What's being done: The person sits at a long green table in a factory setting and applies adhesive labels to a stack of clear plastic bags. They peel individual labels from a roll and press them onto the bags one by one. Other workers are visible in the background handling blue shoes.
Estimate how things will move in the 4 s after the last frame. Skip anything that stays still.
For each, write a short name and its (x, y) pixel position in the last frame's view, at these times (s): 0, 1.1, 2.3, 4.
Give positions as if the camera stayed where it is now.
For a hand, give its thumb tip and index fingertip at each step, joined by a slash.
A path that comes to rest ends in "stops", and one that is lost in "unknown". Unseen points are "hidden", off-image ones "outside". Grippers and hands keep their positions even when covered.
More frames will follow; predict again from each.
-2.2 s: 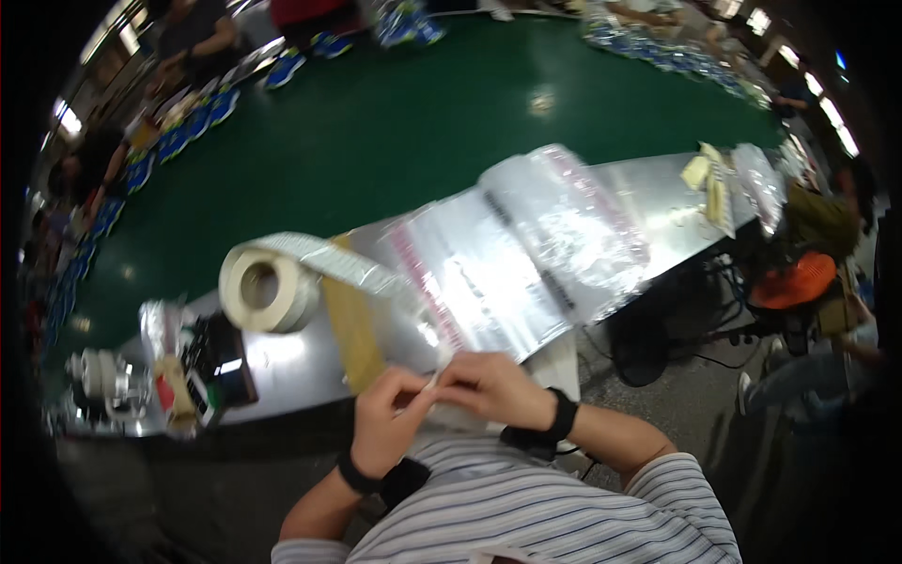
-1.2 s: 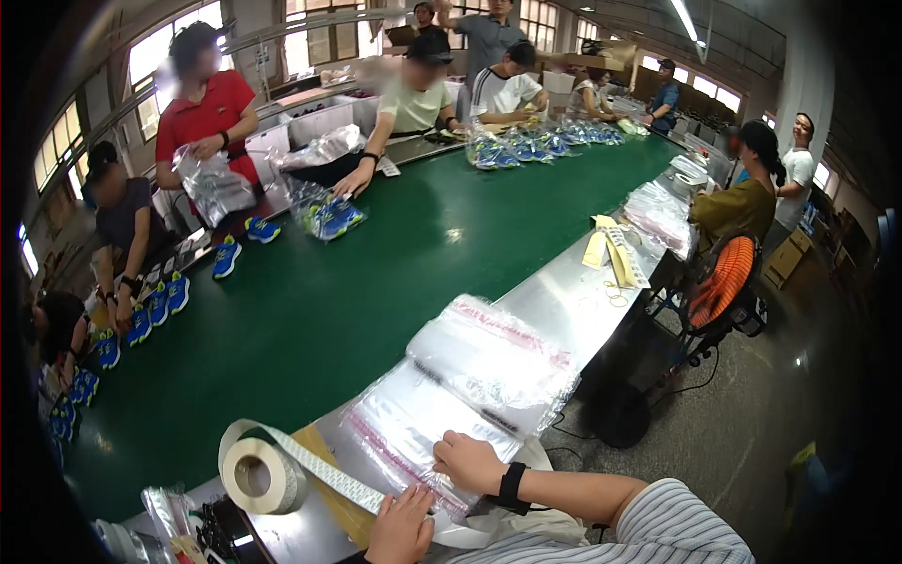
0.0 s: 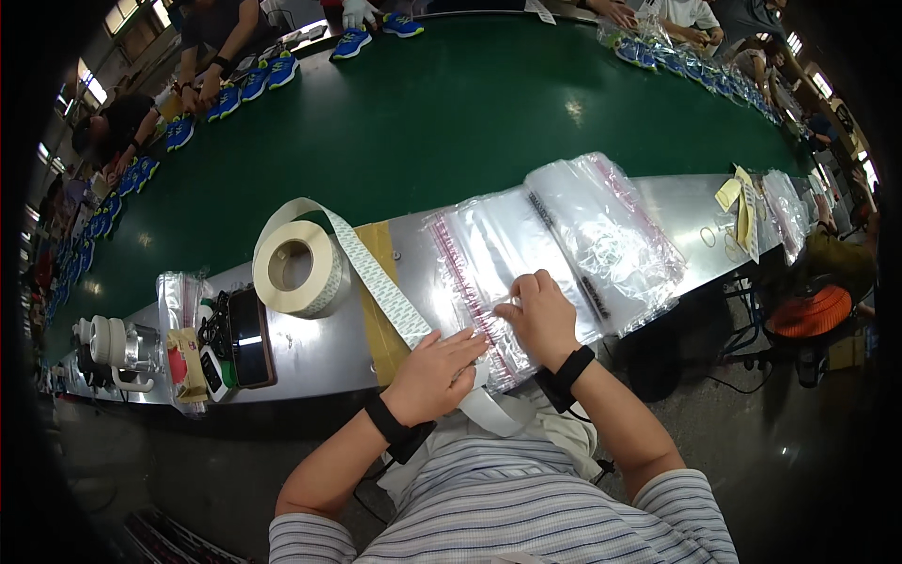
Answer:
clear plastic bag with red strip: (505, 282) (512, 261) (606, 237) (603, 237)
left hand: (464, 371)/(485, 347) (529, 267)/(542, 266) (438, 388)/(450, 404) (519, 369)/(500, 321)
right hand: (502, 307)/(518, 294) (588, 255)/(581, 256) (642, 309)/(646, 299) (532, 287)/(538, 286)

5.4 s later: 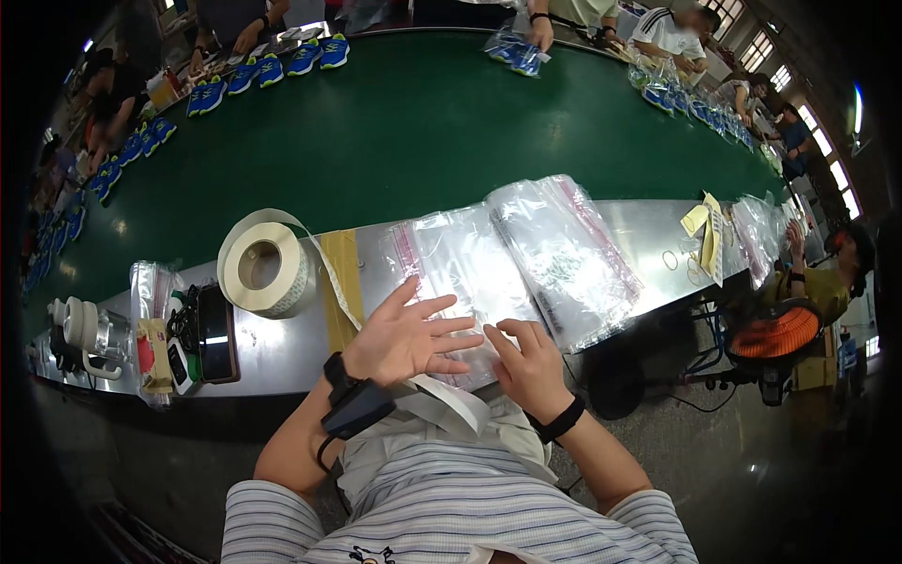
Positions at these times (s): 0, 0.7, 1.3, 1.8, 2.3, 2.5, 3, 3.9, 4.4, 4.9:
clear plastic bag with red strip: (465, 289) (573, 255) (561, 260) stops
clear plastic bag with red strip: hidden (469, 297) (469, 297) (469, 297) (469, 297) (469, 297) (469, 297) (469, 297) (454, 282) (459, 286)
left hand: (412, 279)/(463, 304) (349, 382)/(371, 404) (406, 402)/(419, 400) (265, 313)/(277, 302) (391, 407)/(392, 384) (382, 395)/(384, 375) (390, 375)/(395, 379) (352, 338)/(355, 355) (434, 369)/(445, 340) (424, 378)/(436, 353)
right hand: (492, 362)/(489, 335) (629, 304)/(639, 294) (417, 357)/(420, 365) (491, 421)/(496, 420) (416, 409)/(424, 402) (402, 392)/(399, 384) (405, 386)/(409, 381) (419, 379)/(428, 375) (457, 310)/(479, 299) (456, 325)/(474, 313)

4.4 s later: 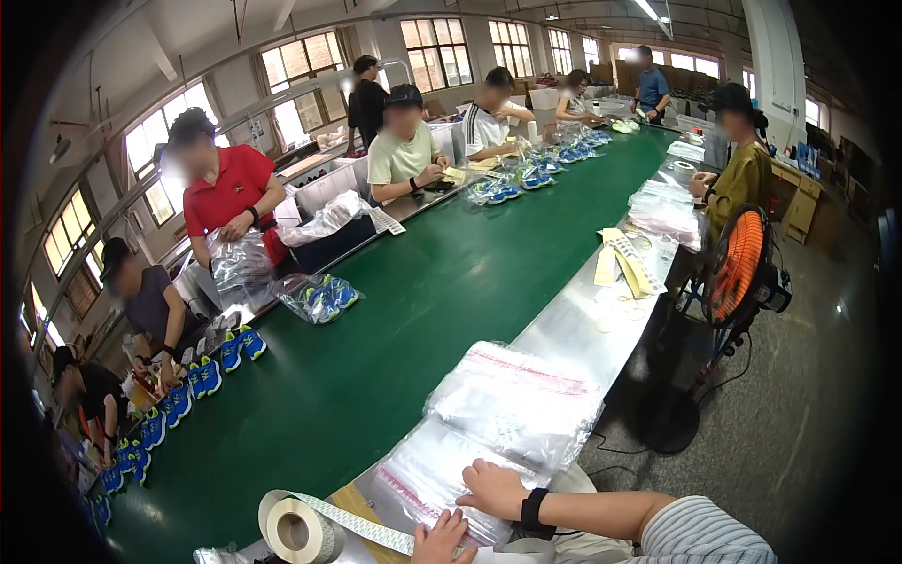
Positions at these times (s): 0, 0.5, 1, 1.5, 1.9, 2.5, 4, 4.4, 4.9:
clear plastic bag with red strip: (444, 479) (451, 480) (452, 476) (441, 480) (448, 476) (453, 486) (512, 409) stops
small white label: hidden hidden hidden hidden hidden hidden hidden outside (415, 559)
left hand: (471, 544)/(465, 521) (468, 553)/(465, 532) (454, 548)/(460, 530) (422, 485)/(442, 471) (457, 470)/(470, 468) (427, 527)/(459, 516) outside outside outside/(419, 554)
right hand: (459, 497)/(471, 479) (466, 507)/(474, 490) (477, 489)/(478, 486) (470, 480)/(472, 480) (477, 460)/(478, 457) (495, 498)/(486, 490) (486, 554)/(483, 553) outside (488, 556)/(492, 552)

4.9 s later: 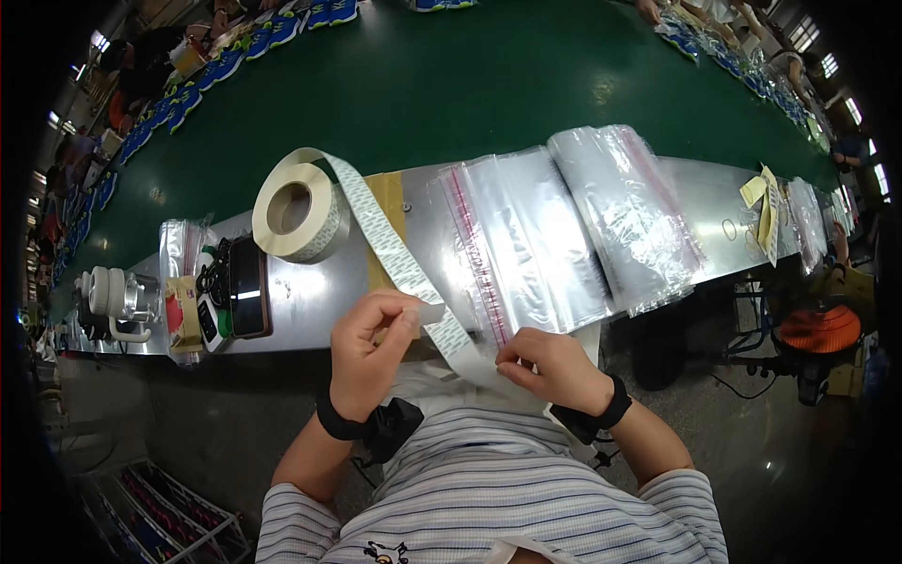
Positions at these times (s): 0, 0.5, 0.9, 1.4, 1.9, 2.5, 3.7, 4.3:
clear plastic bag with red strip: (521, 247) (519, 244) (506, 237) (513, 234) (517, 229) (629, 205) (626, 214) (626, 214)
small white label: (430, 313) (490, 251) (534, 205) (556, 257) hidden hidden hidden hidden
left hand: (427, 322)/(439, 309) (510, 367)/(496, 308) (504, 212)/(563, 240) (554, 232)/(569, 241) (505, 283)/(531, 303) (417, 323)/(444, 329) (400, 317)/(406, 313) (488, 346)/(488, 305)
right hand: (503, 357)/(508, 354) (532, 274)/(542, 271) (550, 272)/(553, 263) (576, 264)/(570, 252) (547, 287)/(550, 282) (625, 280)/(633, 262) (478, 359)/(490, 356) (521, 275)/(538, 267)

